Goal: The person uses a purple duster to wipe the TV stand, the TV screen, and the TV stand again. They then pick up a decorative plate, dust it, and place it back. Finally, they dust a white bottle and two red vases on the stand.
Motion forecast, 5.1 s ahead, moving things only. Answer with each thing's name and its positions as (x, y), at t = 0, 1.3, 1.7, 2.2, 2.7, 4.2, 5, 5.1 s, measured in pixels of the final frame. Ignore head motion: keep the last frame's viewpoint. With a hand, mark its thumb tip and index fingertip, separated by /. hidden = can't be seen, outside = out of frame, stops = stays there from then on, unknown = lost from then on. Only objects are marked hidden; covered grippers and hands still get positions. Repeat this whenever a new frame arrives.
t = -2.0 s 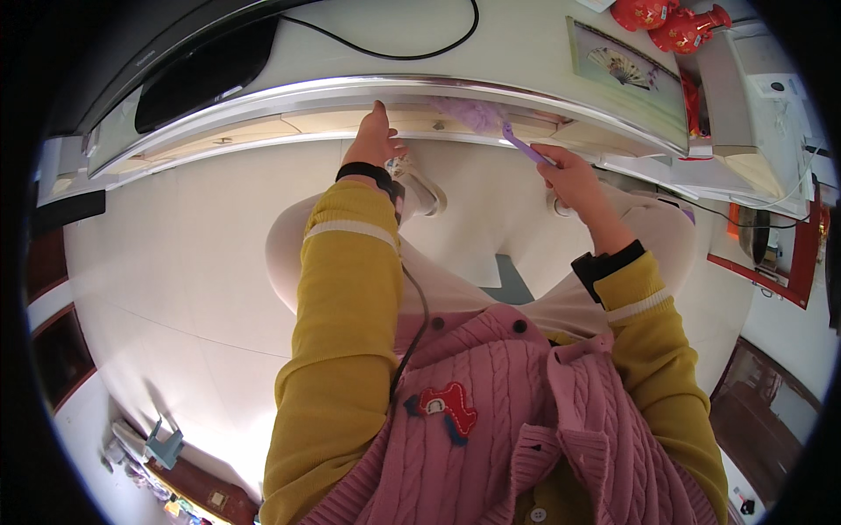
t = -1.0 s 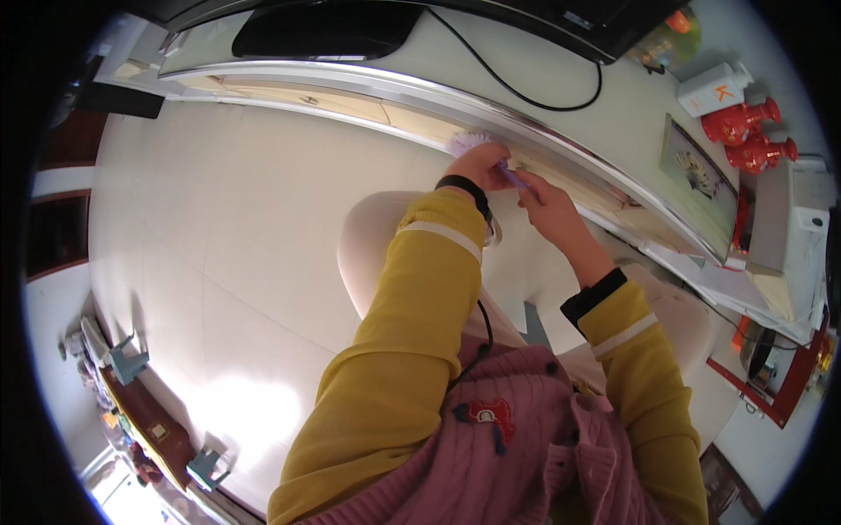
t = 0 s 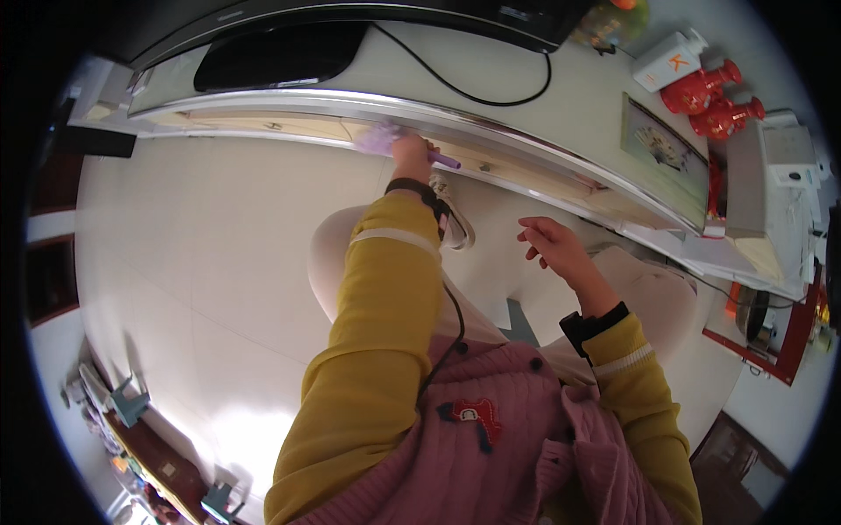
purple duster: (392, 143) (541, 190) (573, 206) (585, 211) (585, 218) (571, 209) (640, 136) (648, 119)
left hand: (426, 138)/(427, 141) (543, 205)/(536, 201) (572, 222)/(567, 227) (565, 195)/(554, 197) (538, 170)/(523, 177) (521, 155)/(508, 164) (600, 103)/(574, 75) (597, 93)/(574, 62)
right hand: (529, 233)/(520, 225) (567, 256)/(555, 252) (586, 252)/(565, 251) (581, 258)/(585, 237) (587, 271)/(588, 253) (601, 263)/(594, 244) (666, 219)/(666, 188) (678, 201)/(680, 172)

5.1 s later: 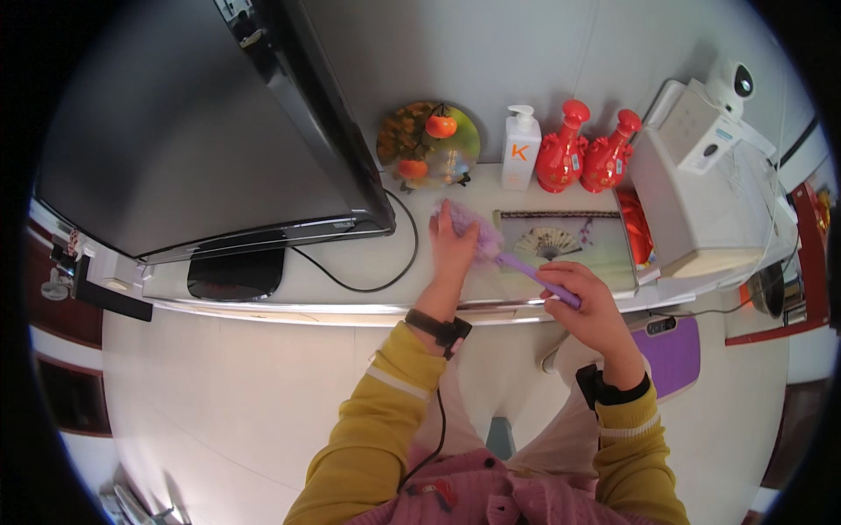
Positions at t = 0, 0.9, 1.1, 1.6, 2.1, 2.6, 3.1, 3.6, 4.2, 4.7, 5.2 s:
purple duster: (489, 247) (490, 241) (497, 227) (508, 194) (466, 198) (483, 143) (462, 160) (446, 154) (446, 174) (464, 178) (474, 156)
round decorative plate with stand: (428, 144) (428, 144) (428, 144) (421, 148) (430, 134) (415, 141) (424, 130) stops
left hand: (473, 225)/(447, 204) (426, 208)/(401, 204) (420, 197)/(395, 197) (416, 189)/(392, 196) (437, 185)/(440, 173) (409, 175)/(407, 175) (405, 179)/(409, 183) (403, 181)/(414, 183) (399, 183)/(414, 183) (401, 184)/(414, 185) (413, 190)/(418, 189)
right hand: (551, 303)/(542, 276) (522, 238)/(517, 237) (533, 231)/(527, 229) (552, 220)/(550, 215) (518, 250)/(502, 230) (529, 224)/(525, 192) (526, 226)/(516, 199) (517, 222)/(503, 195) (517, 222)/(501, 197) (541, 219)/(527, 197) (547, 219)/(535, 195)

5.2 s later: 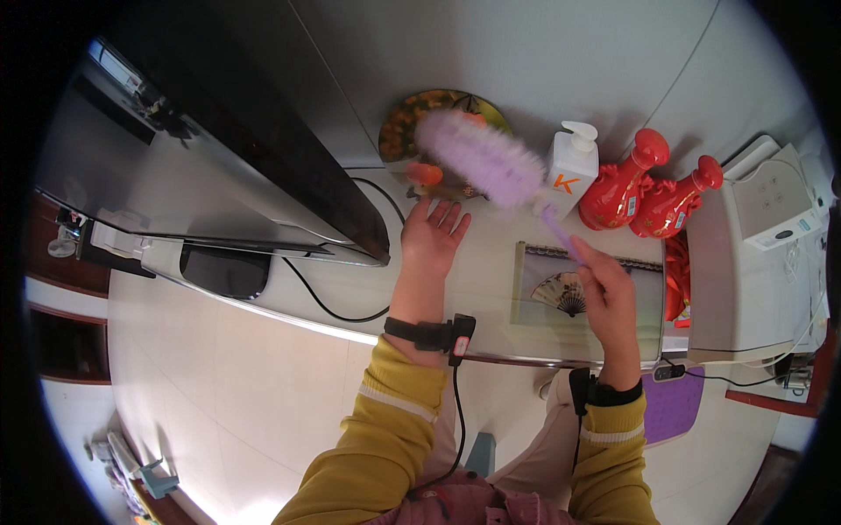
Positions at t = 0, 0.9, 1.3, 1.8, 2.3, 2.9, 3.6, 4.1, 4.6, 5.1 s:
purple duster: (506, 175) (474, 167) (540, 134) (524, 159) (485, 200) (540, 157) (514, 185) (487, 223) (461, 185) (483, 227)
round decorative plate with stand: (436, 142) (436, 142) (436, 142) (436, 142) (448, 138) (447, 145) (430, 146) (402, 166) (397, 190) (396, 186)
left hand: (424, 197)/(432, 193) (404, 198)/(434, 192) (426, 196)/(434, 195) (470, 201)/(419, 170) (443, 194)/(424, 180) (440, 196)/(438, 185) (454, 196)/(423, 183) (483, 203)/(412, 168) (432, 214)/(400, 186) (432, 220)/(402, 187)
right hand: (582, 272)/(574, 243) (551, 270)/(539, 236) (581, 264)/(585, 229) (581, 279)/(575, 246) (584, 288)/(568, 260) (595, 282)/(594, 245) (600, 293)/(578, 268) (599, 305)/(571, 289) (558, 290)/(544, 260) (564, 286)/(551, 264)

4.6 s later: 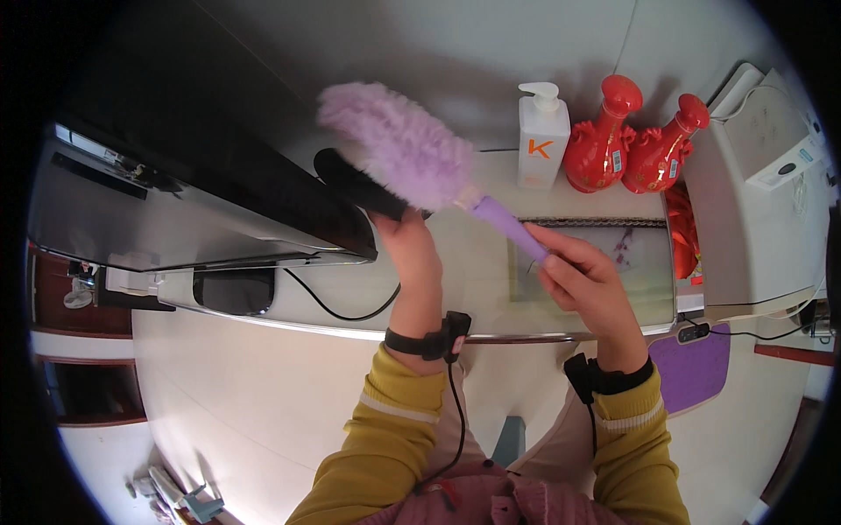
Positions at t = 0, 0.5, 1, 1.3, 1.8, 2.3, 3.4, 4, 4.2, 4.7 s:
purple duster: (431, 169) (465, 208) (479, 159) (415, 140) (464, 155) (479, 165) (460, 172) (476, 175) (472, 173) (483, 170)
round decorative plate with stand: (365, 186) (363, 182) (374, 183) (374, 187) (373, 182) (389, 179) (391, 169) (401, 160) (406, 159) (419, 157)
left hand: (415, 203)/(381, 182) (415, 209)/(382, 182) (393, 201)/(366, 189) (398, 207)/(368, 191) (400, 206)/(373, 192) (406, 192)/(368, 177) (436, 188)/(376, 162) (460, 185)/(394, 151) (464, 184)/(400, 150) (460, 174)/(418, 151)
right hand: (549, 260)/(531, 231) (557, 256)/(541, 234) (580, 243)/(568, 213) (526, 248)/(514, 213) (543, 236)/(534, 204) (556, 243)/(552, 215) (564, 243)/(548, 225) (567, 240)/(553, 228) (576, 241)/(559, 232) (572, 234)/(557, 223)

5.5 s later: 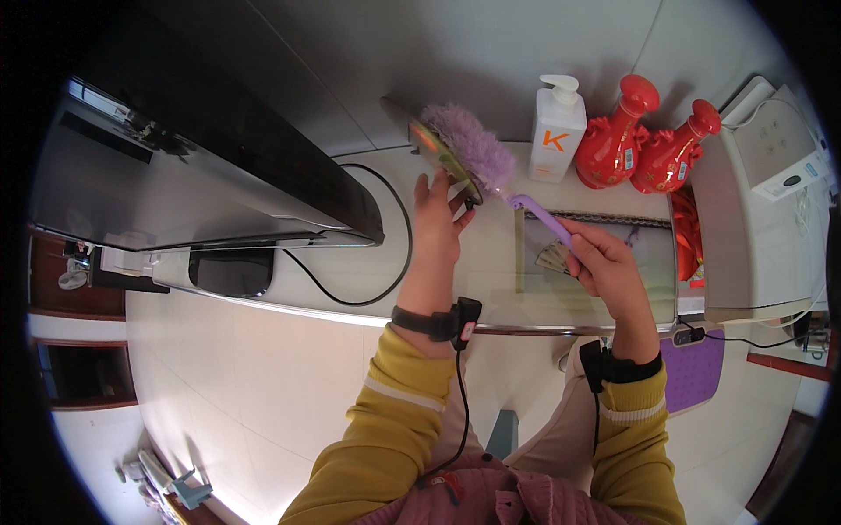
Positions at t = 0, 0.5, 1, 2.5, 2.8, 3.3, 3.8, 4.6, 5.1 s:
purple duster: (486, 167) (475, 192) (473, 193) (502, 254) (510, 196) (447, 209) (489, 228) (529, 214) (540, 202)
round decorative plate with stand: (435, 151) (401, 190) (407, 185) (404, 239) (409, 237) (413, 238) (422, 228) (437, 190) (428, 203)
left hand: (439, 172)/(430, 173) (416, 200)/(428, 194) (425, 192)/(444, 185) (437, 292)/(395, 239) (441, 291)/(397, 242) (449, 287)/(402, 242) (464, 278)/(405, 233) (499, 235)/(416, 195) (503, 248)/(410, 200)
right hand: (574, 237)/(559, 221) (574, 251)/(556, 236) (569, 255)/(551, 245) (562, 321)/(553, 301) (536, 274)/(536, 247) (518, 251)/(512, 227) (561, 280)/(557, 260) (589, 313)/(589, 279) (614, 273)/(619, 258)

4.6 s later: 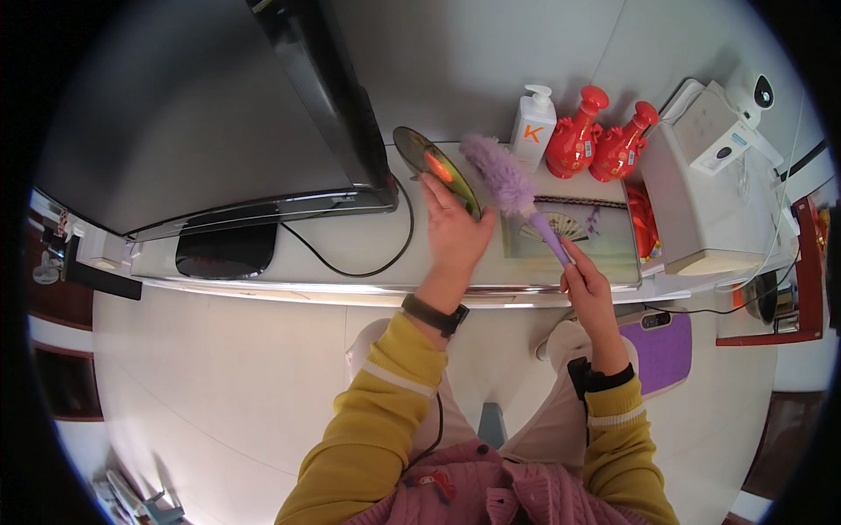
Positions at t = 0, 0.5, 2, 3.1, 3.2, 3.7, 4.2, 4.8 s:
round decorative plate with stand: (439, 172) (432, 181) (470, 160) (503, 269) (505, 275) (506, 275) (507, 263) (502, 245)
left hand: (488, 210)/(422, 174) (493, 219)/(416, 178) (444, 214)/(442, 212) (461, 224)/(469, 210) (470, 237)/(478, 215) (477, 256)/(504, 223) (493, 232)/(500, 221) (492, 220)/(499, 207)
right hand: (568, 269)/(564, 242) (583, 245)/(585, 234) (506, 196)/(508, 180) (557, 254)/(543, 241) (564, 259)/(545, 244) (568, 262)/(546, 243) (557, 249)/(546, 238) (550, 234)/(544, 223)

